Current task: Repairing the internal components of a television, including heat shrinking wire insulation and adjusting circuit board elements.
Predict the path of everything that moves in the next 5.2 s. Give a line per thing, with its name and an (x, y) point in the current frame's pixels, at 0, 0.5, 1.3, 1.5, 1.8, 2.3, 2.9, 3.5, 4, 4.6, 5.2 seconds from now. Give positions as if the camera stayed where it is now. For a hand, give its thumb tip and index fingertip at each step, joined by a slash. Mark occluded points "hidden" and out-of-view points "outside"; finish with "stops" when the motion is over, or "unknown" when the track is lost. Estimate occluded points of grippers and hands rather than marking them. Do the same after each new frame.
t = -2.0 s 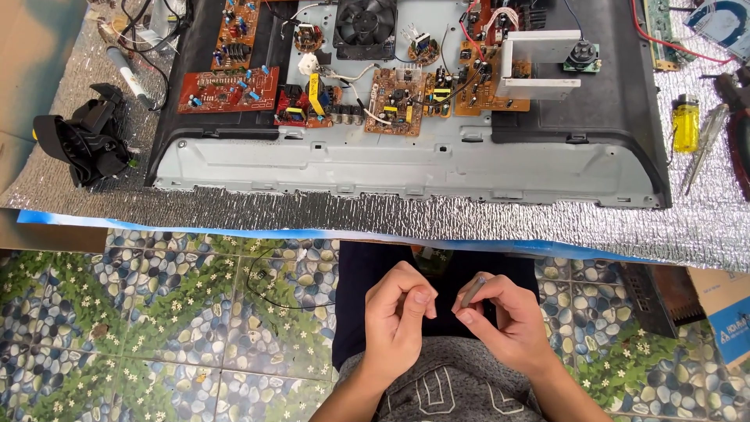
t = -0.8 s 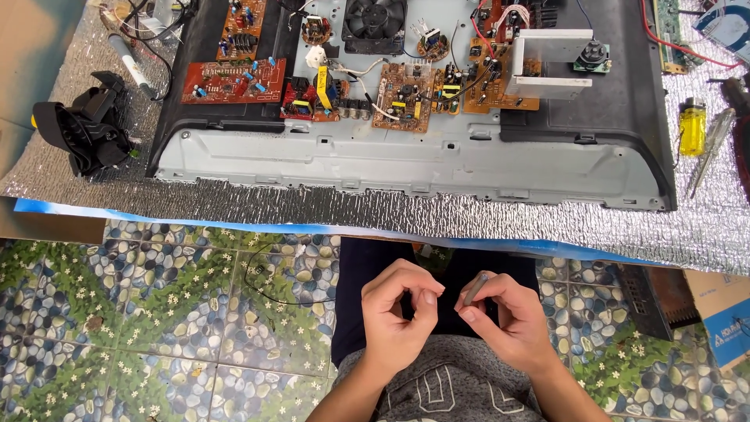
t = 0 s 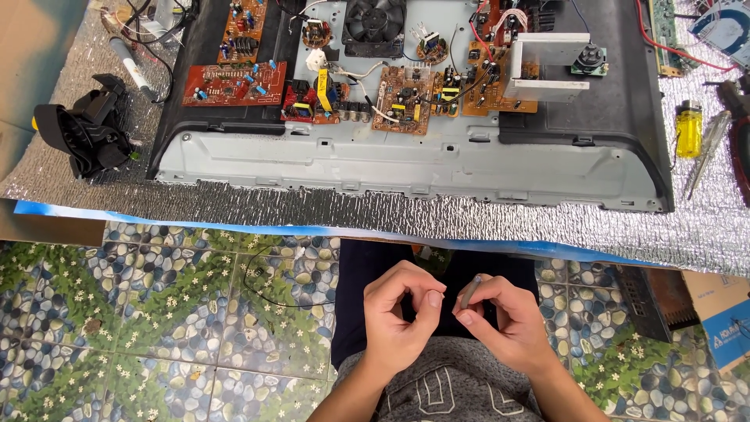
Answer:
short gray heat-shrink tube: (471, 292) (469, 289) (466, 286) (467, 284) (467, 282) (468, 279) stops
left hand: (440, 296)/(441, 291) (438, 294)/(439, 294) (436, 290)/(439, 288) (438, 289)/(440, 287) (437, 290)/(436, 288) (434, 290)/(439, 292) (431, 295)/(430, 294) (414, 297)/(410, 292) (423, 300)/(414, 293) (428, 300)/(428, 297) (421, 302)/(415, 295)

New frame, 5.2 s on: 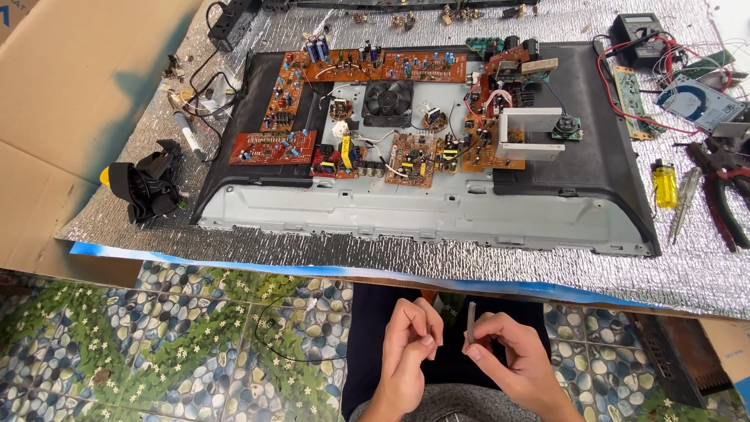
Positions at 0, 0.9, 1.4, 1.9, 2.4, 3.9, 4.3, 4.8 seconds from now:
left hand: (427, 344)/(421, 336) (425, 341)/(424, 333) (424, 340)/(423, 332) (423, 341)/(423, 332) (425, 341)/(422, 333) (436, 349)/(441, 346) (442, 350)/(436, 342) (473, 343)/(469, 329)

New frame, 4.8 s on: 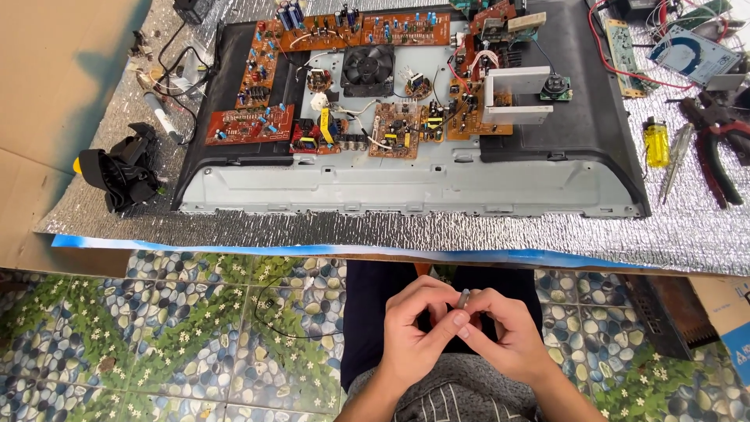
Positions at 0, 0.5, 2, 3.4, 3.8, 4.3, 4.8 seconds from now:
short gray heat-shrink tube: (463, 301) (479, 305) (463, 313) (466, 305) (467, 297) (432, 335) hidden
left hand: (465, 315)/(461, 302) (476, 322)/(473, 316) (461, 312)/(458, 309) (450, 306)/(449, 306) (439, 350)/(425, 267) (424, 299)/(410, 259) (414, 283)/(408, 249)
right hand: (459, 329)/(462, 320) (485, 311)/(479, 290) (465, 333)/(462, 330) (474, 313)/(466, 304) (472, 309)/(460, 300) (445, 338)/(438, 336) (439, 334)/(435, 334)

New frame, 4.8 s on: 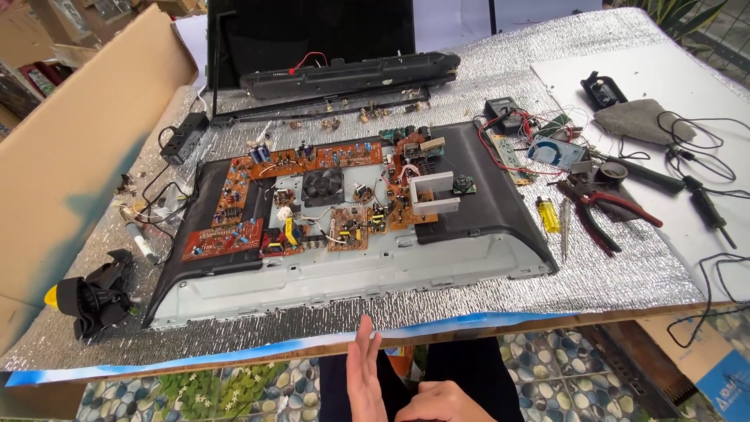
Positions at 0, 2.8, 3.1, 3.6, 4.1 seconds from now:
short gray heat-shrink tube: hidden (566, 377) (560, 382) (619, 217) (552, 182)
left hand: (373, 374)/(364, 340) (571, 386)/(552, 386) outside/(534, 392) (486, 421)/(496, 407) outside/(445, 401)
right hand: outside (574, 386)/(547, 400) (566, 385)/(539, 398) (611, 245)/(617, 228) (556, 190)/(558, 186)

